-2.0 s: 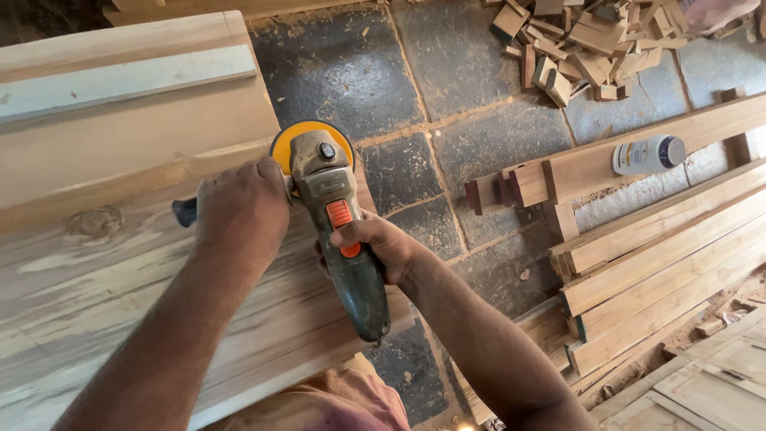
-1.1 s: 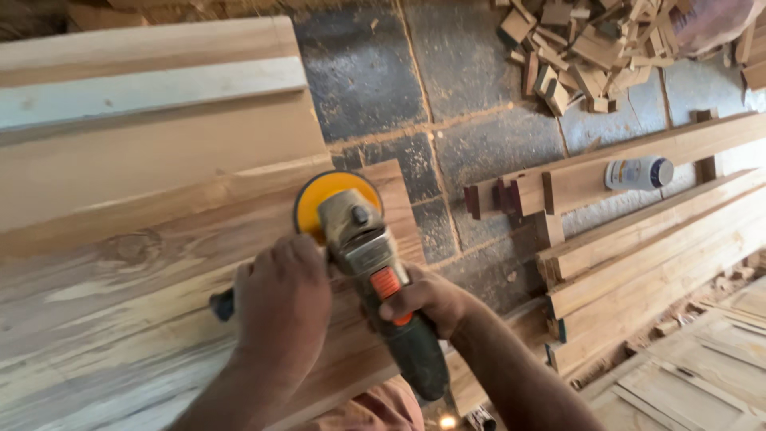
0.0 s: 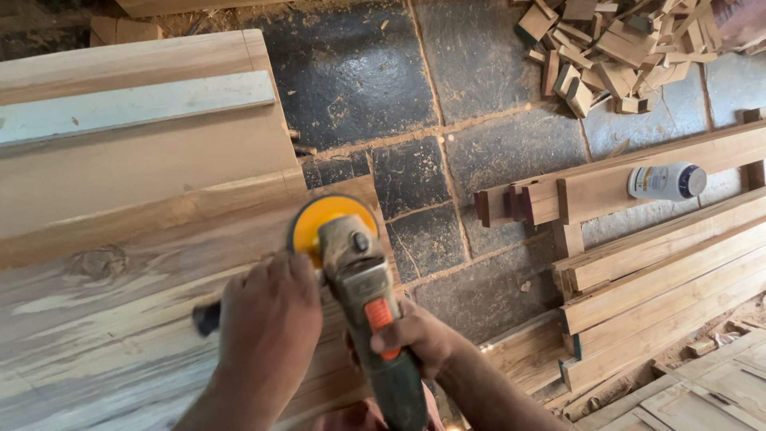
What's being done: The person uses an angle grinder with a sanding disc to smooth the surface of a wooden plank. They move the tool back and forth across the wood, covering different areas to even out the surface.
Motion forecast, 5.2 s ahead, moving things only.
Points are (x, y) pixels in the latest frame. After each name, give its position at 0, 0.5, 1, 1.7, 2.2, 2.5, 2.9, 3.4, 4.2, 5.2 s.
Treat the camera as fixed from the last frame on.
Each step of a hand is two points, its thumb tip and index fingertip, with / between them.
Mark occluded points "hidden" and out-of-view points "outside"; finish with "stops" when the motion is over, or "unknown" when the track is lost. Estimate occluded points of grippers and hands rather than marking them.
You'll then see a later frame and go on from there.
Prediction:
angle grinder with yellow sanding disc: (372, 299) (371, 286) (382, 283) (354, 316) (352, 300) (368, 272) (338, 288) (413, 292) (378, 300) (101, 341)
left hand: (308, 282)/(298, 275) (302, 283)/(295, 277) (318, 272)/(310, 264) (289, 302)/(283, 288) (282, 281)/(275, 276) (310, 231)/(302, 232) (266, 281)/(261, 269) (353, 266)/(349, 256) (321, 272)/(314, 266) outside
right hand: (379, 344)/(349, 318) (384, 332)/(350, 303) (392, 327)/(362, 297) (361, 360)/(338, 329) (359, 343)/(330, 318) (366, 311)/(340, 282) (349, 328)/(325, 293) (412, 326)/(389, 312) (379, 346)/(354, 319) (86, 389)/(91, 361)

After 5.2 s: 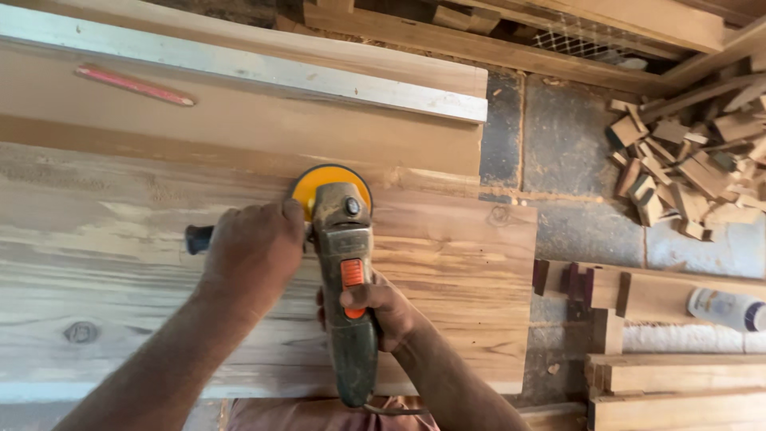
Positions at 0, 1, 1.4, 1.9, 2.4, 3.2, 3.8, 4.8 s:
angle grinder with yellow sanding disc: (348, 268) (372, 271) (376, 286) (364, 276) (302, 293) (405, 300) (243, 284) (487, 315)
left hand: (289, 230)/(285, 221) (319, 252)/(306, 257) (317, 271)/(308, 271) (304, 247)/(300, 239) (236, 280)/(230, 281) (353, 278)/(349, 266) (193, 282)/(167, 275) (433, 300)/(426, 299)
right hand: (346, 299)/(327, 282) (380, 306)/(359, 292) (386, 324)/(360, 306) (371, 316)/(342, 300) (312, 334)/(293, 308) (409, 343)/(386, 314) (247, 319)/(241, 285) (507, 351)/(470, 332)

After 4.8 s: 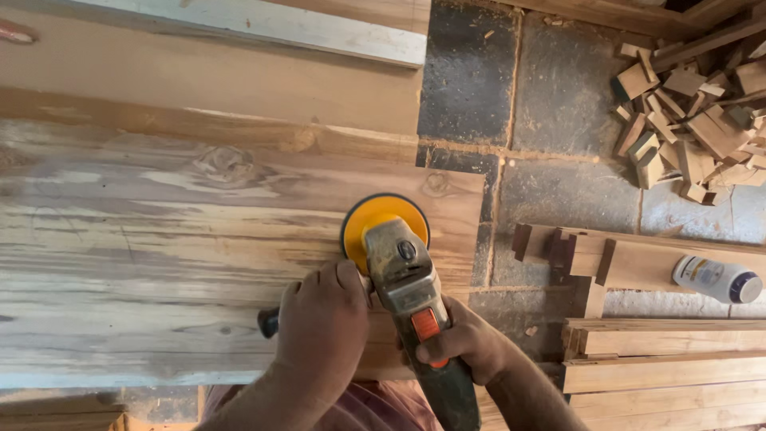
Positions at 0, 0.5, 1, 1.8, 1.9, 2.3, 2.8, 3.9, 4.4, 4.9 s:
angle grinder with yellow sanding disc: (418, 309) (384, 299) (388, 310) (433, 306) (420, 312) (375, 320) (354, 321) (396, 347) (365, 350) (476, 366)
left hand: (355, 288)/(348, 286) (319, 279)/(314, 275) (324, 291)/(320, 282) (381, 270)/(376, 261) (361, 279)/(359, 270) (306, 301)/(304, 288) (293, 306)/(284, 292) (329, 325)/(326, 313) (307, 345)/(293, 326) (425, 350)/(425, 302)
right hand: (431, 353)/(401, 324) (394, 346)/(365, 315) (396, 360)/(371, 326) (433, 350)/(407, 323) (421, 357)/(395, 327) (384, 369)/(361, 337) (368, 375)/(346, 317) (405, 402)/(382, 359) (391, 408)/(361, 346) (470, 410)/(444, 377)

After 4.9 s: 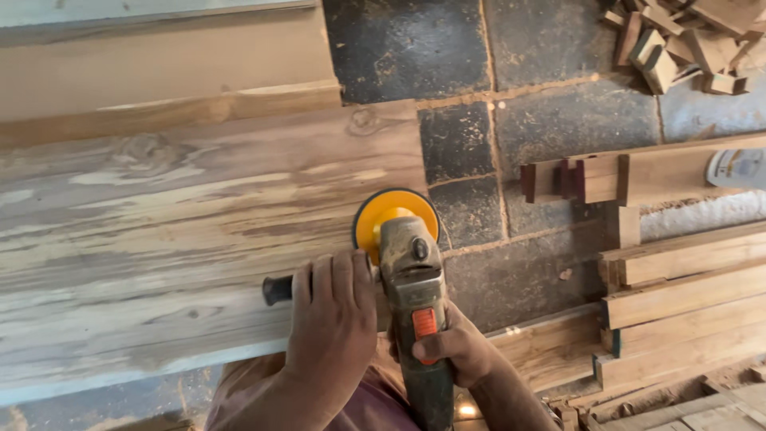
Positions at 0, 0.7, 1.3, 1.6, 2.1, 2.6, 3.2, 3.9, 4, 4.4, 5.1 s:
angle grinder with yellow sanding disc: (419, 306) (258, 318) (55, 340) outside outside outside (135, 328) (314, 324) (327, 321) (375, 309) (435, 305)
left hand: (362, 299)/(352, 250) (193, 325)/(166, 281) outside outside outside outside (56, 358)/(14, 337) (245, 346)/(217, 324) (262, 340)/(231, 316) (314, 324)/(282, 289) (376, 315)/(350, 273)
right hand: (418, 351)/(396, 326) (263, 367)/(254, 335) (69, 385)/(80, 346) (25, 339)/(57, 324) outside outside (158, 373)/(164, 330) (334, 366)/(313, 328) (349, 365)/(327, 329) (392, 349)/(370, 325) (449, 350)/(420, 327)

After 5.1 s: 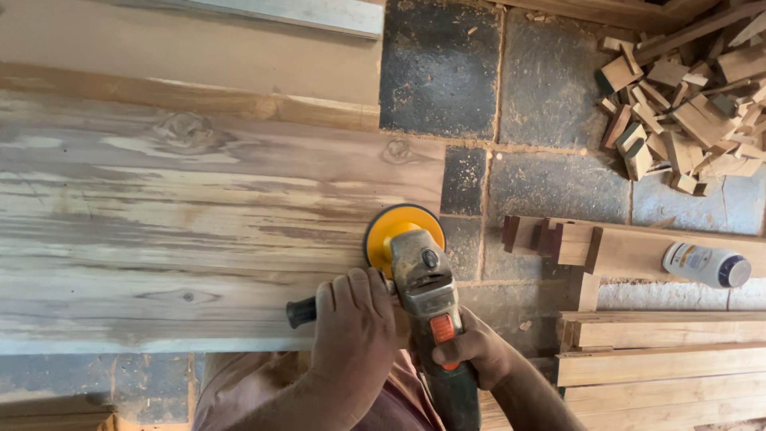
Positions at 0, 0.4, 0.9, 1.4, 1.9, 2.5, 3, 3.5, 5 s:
angle grinder with yellow sanding disc: (436, 311) (450, 289) (378, 273) (429, 220) (427, 270) (417, 312) (310, 333) (312, 325) (273, 343)
left hand: (381, 311)/(365, 269) (403, 241)/(398, 236) (342, 233)/(331, 216) (381, 166)/(375, 168) (380, 207)/(381, 204) (369, 252)/(366, 251) (260, 279)/(256, 270) (276, 252)/(274, 247) (229, 278)/(228, 269)
right hand: (442, 355)/(416, 331) (450, 322)/(422, 296) (383, 315)/(371, 269) (436, 260)/(416, 225) (429, 309)/(411, 268) (422, 360)/(404, 309) (299, 390)/(296, 343) (294, 378)/(292, 330) (254, 407)/(258, 353)

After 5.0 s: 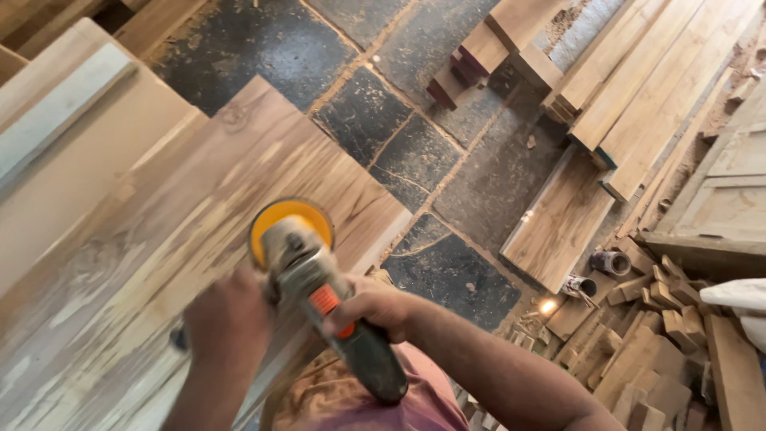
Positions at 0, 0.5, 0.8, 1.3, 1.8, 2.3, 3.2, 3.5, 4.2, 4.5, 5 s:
angle grinder with yellow sanding disc: (318, 293) (397, 282) (365, 320) (287, 377) (388, 265) (490, 244) (602, 176) (538, 186) (380, 220) (412, 182) (340, 263)
left hand: (252, 289)/(248, 286) (332, 257)/(330, 256) (299, 305)/(297, 303) (245, 386)/(225, 371) (337, 280)/(315, 246) (437, 260)/(416, 220) (370, 180)/(327, 134) (390, 281)/(364, 245) (332, 265)/(305, 245) (361, 205)/(347, 183) (303, 301)/(275, 292)
right hand: (333, 328)/(314, 307) (404, 315)/(381, 295) (375, 360)/(350, 338) (305, 418)/(283, 385) (404, 296)/(378, 278) (513, 272)/(472, 254) (618, 197)/(569, 175) (562, 209)/(519, 204) (404, 241)/(376, 236) (432, 204)/(405, 205) (373, 279)/(352, 281)

